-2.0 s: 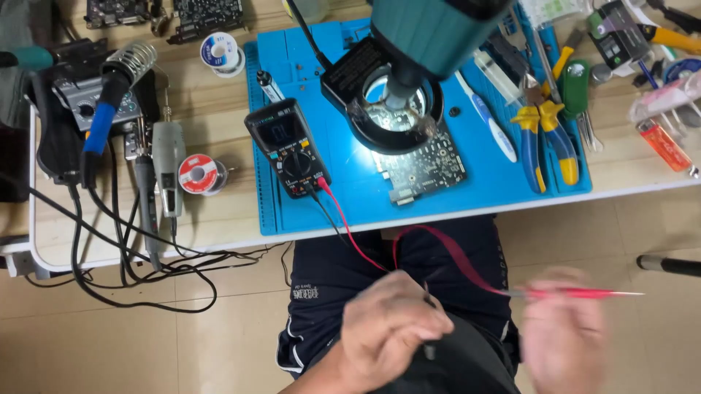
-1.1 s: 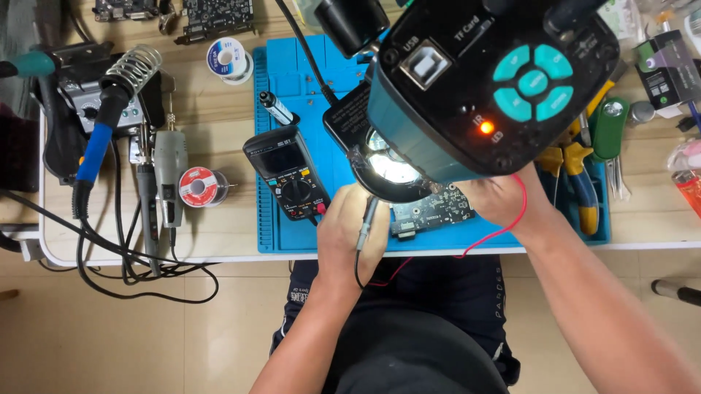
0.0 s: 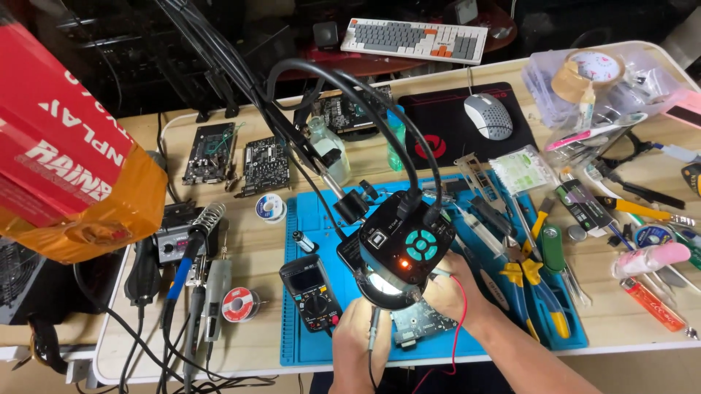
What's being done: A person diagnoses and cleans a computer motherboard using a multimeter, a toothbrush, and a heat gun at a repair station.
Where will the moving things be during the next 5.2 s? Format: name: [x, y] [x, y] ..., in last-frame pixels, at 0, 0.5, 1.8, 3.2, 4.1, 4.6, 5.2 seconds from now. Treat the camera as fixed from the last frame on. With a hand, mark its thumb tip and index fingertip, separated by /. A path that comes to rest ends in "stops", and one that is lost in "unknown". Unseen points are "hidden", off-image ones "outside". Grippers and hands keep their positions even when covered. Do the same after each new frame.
red multimeter probe: [439, 274] [433, 277] [433, 283] stops
right hand: [409, 274]/[404, 259] [408, 276]/[404, 268] [415, 283]/[418, 287] [404, 283]/[412, 287] [402, 280]/[421, 293] [411, 284]/[415, 286] [411, 285]/[416, 289]

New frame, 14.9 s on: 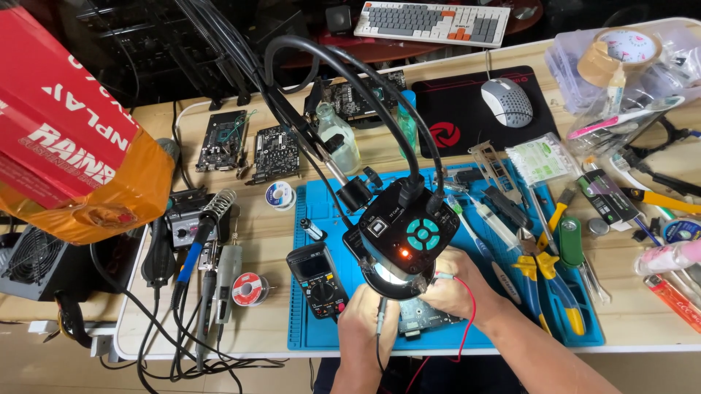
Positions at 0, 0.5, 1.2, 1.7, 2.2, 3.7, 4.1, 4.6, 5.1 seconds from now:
red multimeter probe: [439, 275] [439, 274] [440, 273] [439, 273] [445, 254] hidden hidden hidden hidden
right hand: [407, 276]/[431, 286] [406, 275]/[431, 286] [406, 275]/[433, 287] [406, 274]/[427, 282] [414, 266]/[409, 264] stops

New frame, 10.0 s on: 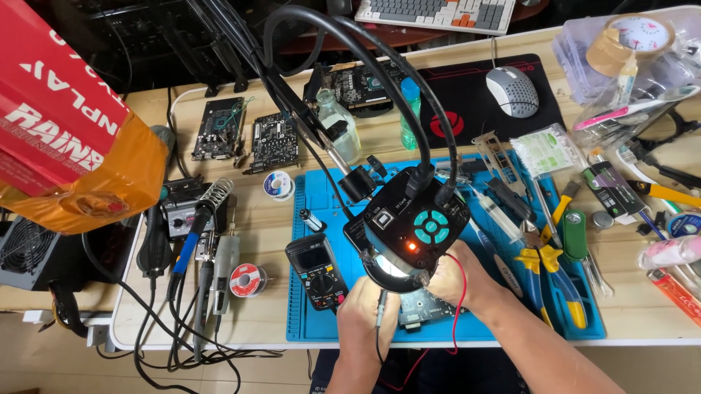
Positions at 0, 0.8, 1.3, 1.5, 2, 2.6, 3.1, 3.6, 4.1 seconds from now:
black multimeter probe: [381, 304] [382, 303] [381, 303] [381, 303] [381, 303] [382, 303] [392, 329] [420, 382] outside
red multimeter probe: hidden hidden hidden hidden hidden [445, 255] [532, 287] outside outside
left hand: [390, 291]/[387, 304] [390, 291]/[389, 303] [390, 290]/[389, 303] [390, 290]/[391, 300] [390, 291]/[388, 304] [388, 290]/[381, 308] [407, 324]/[403, 304] outside [327, 325]/[281, 288]
right hand: [412, 260]/[408, 252] [411, 259]/[407, 252] [412, 259]/[408, 252] [412, 260]/[409, 252] [413, 261]/[409, 252] [417, 256]/[418, 256] [511, 267]/[496, 246] outside outside

